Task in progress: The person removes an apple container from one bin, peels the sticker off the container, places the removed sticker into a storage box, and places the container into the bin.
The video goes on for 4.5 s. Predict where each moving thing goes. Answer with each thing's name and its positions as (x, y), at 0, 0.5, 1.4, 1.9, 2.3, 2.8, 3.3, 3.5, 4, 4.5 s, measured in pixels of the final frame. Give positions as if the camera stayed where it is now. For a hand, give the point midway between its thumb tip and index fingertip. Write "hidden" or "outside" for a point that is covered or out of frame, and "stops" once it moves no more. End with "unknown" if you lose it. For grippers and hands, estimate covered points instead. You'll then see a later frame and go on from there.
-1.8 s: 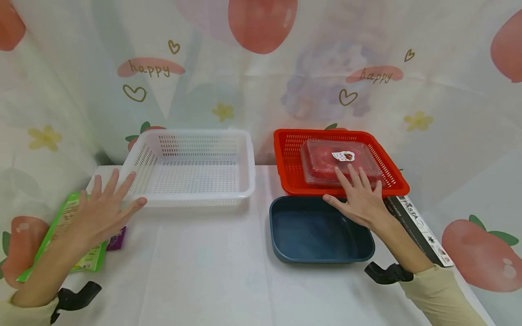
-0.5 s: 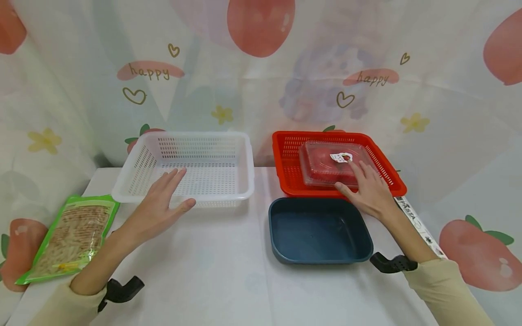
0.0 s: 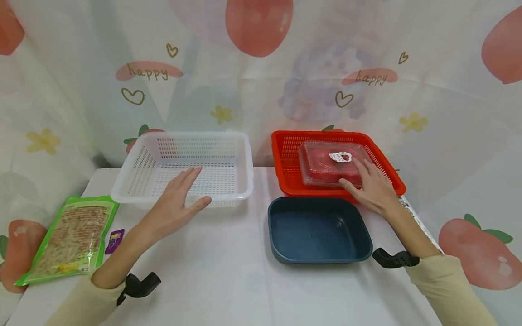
left hand: (216, 184) (241, 179) (272, 178) (289, 177) (294, 174) (297, 176) stops
right hand: (355, 170) (359, 166) (360, 159) stops

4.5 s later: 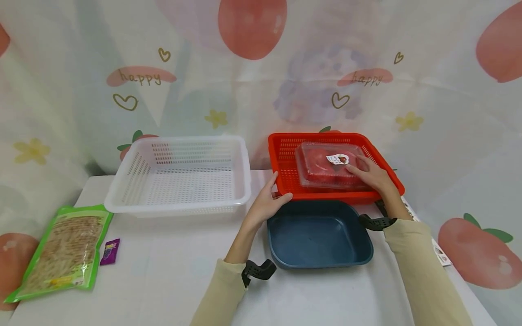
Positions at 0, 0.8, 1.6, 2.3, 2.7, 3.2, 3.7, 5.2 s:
white fruit label sticker: (338, 159) (336, 159) (334, 158) (333, 156) (330, 158) (329, 160) (328, 161) (346, 152)
right hand: (361, 161) (360, 160) (367, 156) (369, 150) (370, 153) (367, 159) (367, 160) (395, 159)

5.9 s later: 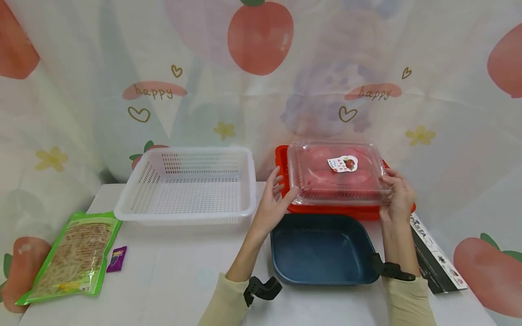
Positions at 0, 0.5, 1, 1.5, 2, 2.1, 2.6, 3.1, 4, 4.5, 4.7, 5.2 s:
clear plastic container of red apples: (338, 173) (326, 175) (315, 177) (309, 179) (301, 182) (301, 182) (298, 184) (298, 184) (281, 197) (259, 218) (249, 228) (216, 257)
white fruit label sticker: (343, 164) (330, 166) (318, 166) (312, 168) (303, 171) (304, 171) (302, 173) (301, 172) (285, 185) (266, 204) (254, 216) (220, 244)
left hand: (298, 178) (289, 170) (281, 166) (278, 168) (267, 167) (266, 167) (261, 168) (261, 167) (242, 180) (223, 207) (213, 218) (183, 249)
right hand: (392, 170) (381, 168) (372, 168) (366, 172) (359, 178) (358, 179) (357, 181) (352, 175) (337, 182) (318, 198) (310, 208) (274, 235)

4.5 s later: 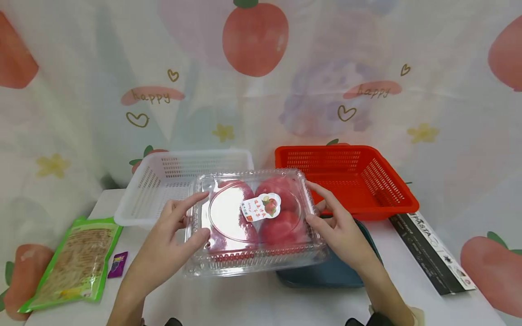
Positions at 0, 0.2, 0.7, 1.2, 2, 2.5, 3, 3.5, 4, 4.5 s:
clear plastic container of red apples: (255, 221) (245, 232) (213, 261) (200, 272) stops
white fruit label sticker: (261, 207) (249, 219) (216, 248) (202, 262) (205, 262) (200, 263) stops
left hand: (219, 210) (209, 222) (180, 254) (171, 267) (179, 265) (180, 251) (189, 241) stops
right hand: (315, 199) (308, 210) (272, 238) (256, 253) (252, 256) (244, 258) (201, 263) stops

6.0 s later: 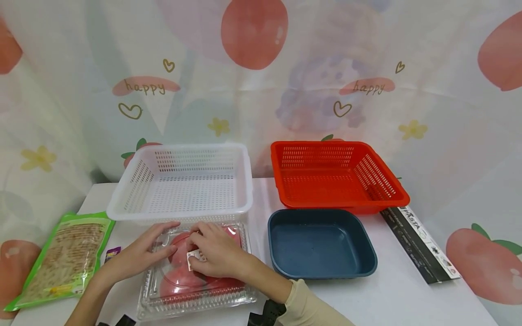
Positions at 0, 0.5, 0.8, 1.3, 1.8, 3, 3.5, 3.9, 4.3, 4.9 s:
right hand: (201, 253) (199, 258) (198, 259) (199, 262) (198, 261) (196, 264) (195, 263) (195, 265) (196, 261) (202, 262)

